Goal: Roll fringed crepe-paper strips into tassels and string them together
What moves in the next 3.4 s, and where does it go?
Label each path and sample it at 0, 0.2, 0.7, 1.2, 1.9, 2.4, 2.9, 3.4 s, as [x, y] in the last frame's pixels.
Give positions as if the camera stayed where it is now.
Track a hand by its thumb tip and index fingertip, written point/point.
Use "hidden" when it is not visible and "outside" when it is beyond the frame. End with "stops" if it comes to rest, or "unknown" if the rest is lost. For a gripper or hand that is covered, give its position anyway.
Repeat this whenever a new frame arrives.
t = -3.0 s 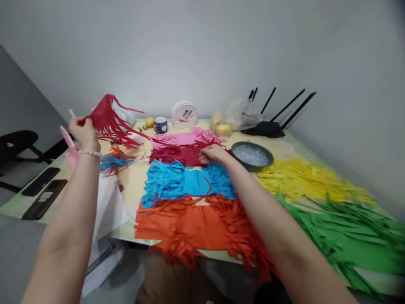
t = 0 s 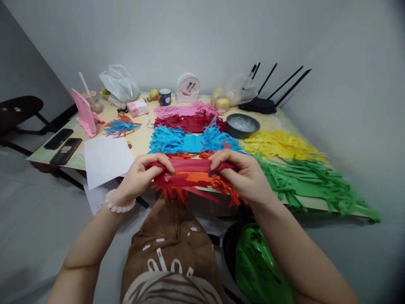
dark red fringed crepe-paper strip: [189, 165] [189, 166] [189, 168] [188, 167] [187, 169] [186, 166] [188, 176] [191, 173]
left hand: [166, 168]/[171, 174] [172, 166]/[167, 177] [175, 168]/[172, 170] [171, 168]/[174, 172] [176, 170]/[175, 170] [171, 169]/[176, 168] [177, 177]/[183, 177] [181, 177]/[187, 178]
right hand: [213, 167]/[212, 171] [213, 167]/[210, 171] [204, 168]/[204, 169] [206, 169]/[201, 170] [200, 168]/[200, 168] [199, 168]/[197, 167] [206, 181]/[192, 186] [199, 178]/[190, 176]

